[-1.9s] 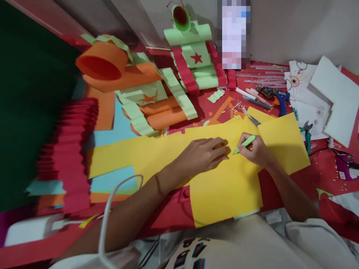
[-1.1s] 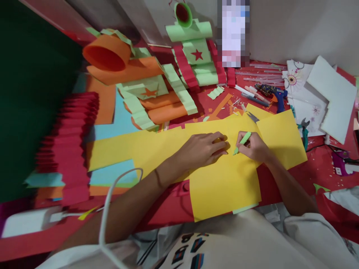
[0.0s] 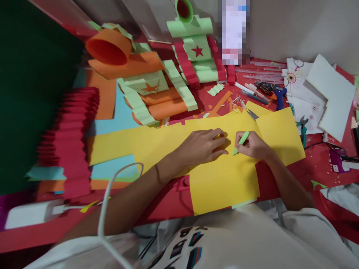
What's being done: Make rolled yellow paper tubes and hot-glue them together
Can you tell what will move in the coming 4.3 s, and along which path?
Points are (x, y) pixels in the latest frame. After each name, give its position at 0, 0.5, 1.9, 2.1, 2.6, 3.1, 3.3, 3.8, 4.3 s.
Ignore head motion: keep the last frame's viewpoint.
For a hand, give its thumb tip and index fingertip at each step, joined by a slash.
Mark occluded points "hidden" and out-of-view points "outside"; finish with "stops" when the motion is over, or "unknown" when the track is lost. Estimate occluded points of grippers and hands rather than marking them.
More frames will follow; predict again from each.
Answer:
light green pen: (241, 142) (245, 136) (235, 133) (236, 134) (277, 123) (316, 120) (303, 119) (280, 117) (242, 127)
large yellow paper sheet: (223, 167) (223, 167) (223, 167) (226, 166) (231, 168) (232, 150) (228, 137) (243, 127) (236, 127)
small yellow paper rectangle: (211, 137) (211, 137) (211, 137) (211, 137) (208, 137) (196, 144) (187, 148) (217, 136) (216, 140)
left hand: (225, 150)/(226, 144) (224, 148)/(227, 143) (210, 125)/(219, 117) (209, 133)/(212, 132) (205, 137)/(208, 135) (185, 141)/(186, 133) (181, 134)/(181, 126) (211, 132)/(216, 124) (206, 135)/(210, 125)
right hand: (236, 148)/(238, 149) (237, 138)/(235, 138) (235, 140)/(228, 141) (237, 140)/(231, 142) (265, 130)/(264, 133) (300, 121)/(298, 124) (303, 111)/(296, 109) (267, 118)/(265, 114) (237, 134)/(234, 132)

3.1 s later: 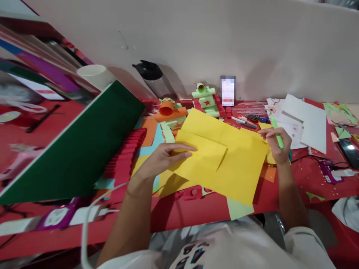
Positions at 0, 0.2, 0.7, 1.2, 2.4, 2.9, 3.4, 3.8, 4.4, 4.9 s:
light green pen: (277, 132) (271, 133) (261, 135) (237, 147) (242, 141) (242, 142) (243, 142) stops
large yellow paper sheet: (223, 155) (221, 148) (235, 145) (232, 147) (229, 145) stops
small yellow paper rectangle: (201, 158) (194, 162) (218, 156) (217, 159) stops
left hand: (194, 154)/(195, 151) (192, 151)/(192, 147) (213, 152)/(217, 146) (209, 154)/(212, 147) (230, 163)/(230, 154) stops
right hand: (267, 134)/(268, 136) (270, 128)/(268, 128) (252, 137)/(250, 134) (234, 153)/(231, 151) (235, 141)/(235, 140) (235, 141)/(235, 141) (235, 141)/(235, 142) (236, 142)/(236, 144) (235, 143)/(237, 146) (235, 144)/(237, 148)

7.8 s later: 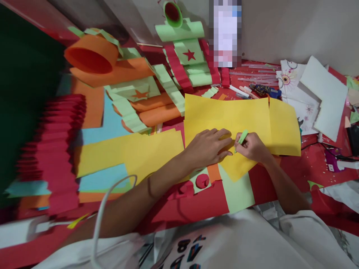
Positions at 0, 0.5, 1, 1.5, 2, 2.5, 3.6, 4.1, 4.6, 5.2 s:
light green pen: (242, 139) (242, 139) (248, 131) (243, 134) (241, 133) (243, 130) (293, 120) (282, 123) (259, 115) (246, 119)
large yellow paper sheet: (227, 129) (227, 129) (227, 129) (227, 129) (227, 129) (231, 129) (207, 70) (245, 103) (198, 106) (195, 123)
small yellow paper rectangle: (209, 144) (209, 144) (209, 144) (215, 143) (213, 142) (159, 158) (161, 187) stops
left hand: (230, 152)/(229, 144) (230, 152)/(229, 143) (222, 147)/(224, 142) (194, 136)/(190, 126) (189, 134)/(189, 131) (129, 137)/(139, 127) (162, 88)/(146, 56) (195, 126)/(177, 79) (178, 120)/(178, 103) (167, 129)/(169, 114)
right hand: (236, 147)/(241, 150) (236, 149)/(239, 152) (239, 131)/(234, 130) (236, 134)/(229, 130) (237, 134)/(230, 128) (237, 133)/(231, 126) (290, 113)/(284, 105) (268, 112)/(271, 104) (246, 114)/(247, 110) (234, 121)/(233, 118)

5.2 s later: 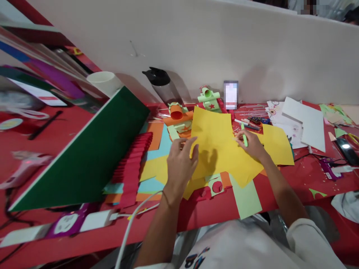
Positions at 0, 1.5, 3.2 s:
light green pen: (245, 137) (242, 147) hidden
large yellow paper sheet: (212, 142) (212, 137) (234, 121)
left hand: (197, 145)/(198, 137) (228, 152)/(226, 153) (174, 127)/(193, 120)
right hand: (237, 139)/(236, 137) (235, 148)/(231, 150) (254, 126)/(255, 131)

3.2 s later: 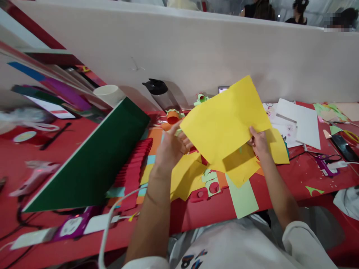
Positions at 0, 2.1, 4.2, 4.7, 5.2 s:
large yellow paper sheet: (227, 123) (204, 115) stops
orange-handled scissors: hidden (251, 143) (236, 146) stops
left hand: (169, 130)/(188, 124) (195, 136)/(196, 135) (196, 136)/(195, 141) stops
right hand: (247, 127)/(249, 131) (252, 146)/(250, 141) (235, 155)/(231, 147) (236, 156)/(232, 147) (234, 152)/(231, 147)

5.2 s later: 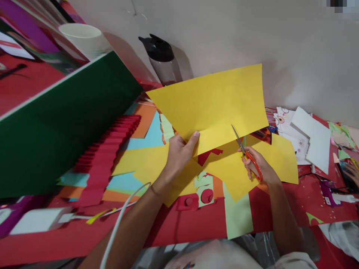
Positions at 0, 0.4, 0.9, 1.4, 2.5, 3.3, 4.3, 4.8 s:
large yellow paper sheet: (213, 108) (213, 108) (217, 110) (216, 110) (221, 121) (225, 123) (223, 125) (221, 124)
left hand: (201, 133)/(198, 138) (200, 133)/(198, 141) (202, 135)/(193, 146) (203, 135)/(195, 146) (209, 136)/(207, 130) (213, 139)/(210, 131) stops
right hand: (242, 161)/(238, 152) (240, 160)/(238, 152) (241, 163)/(238, 151) (241, 157)/(239, 151) (243, 157)/(243, 153) (245, 159)/(250, 152) stops

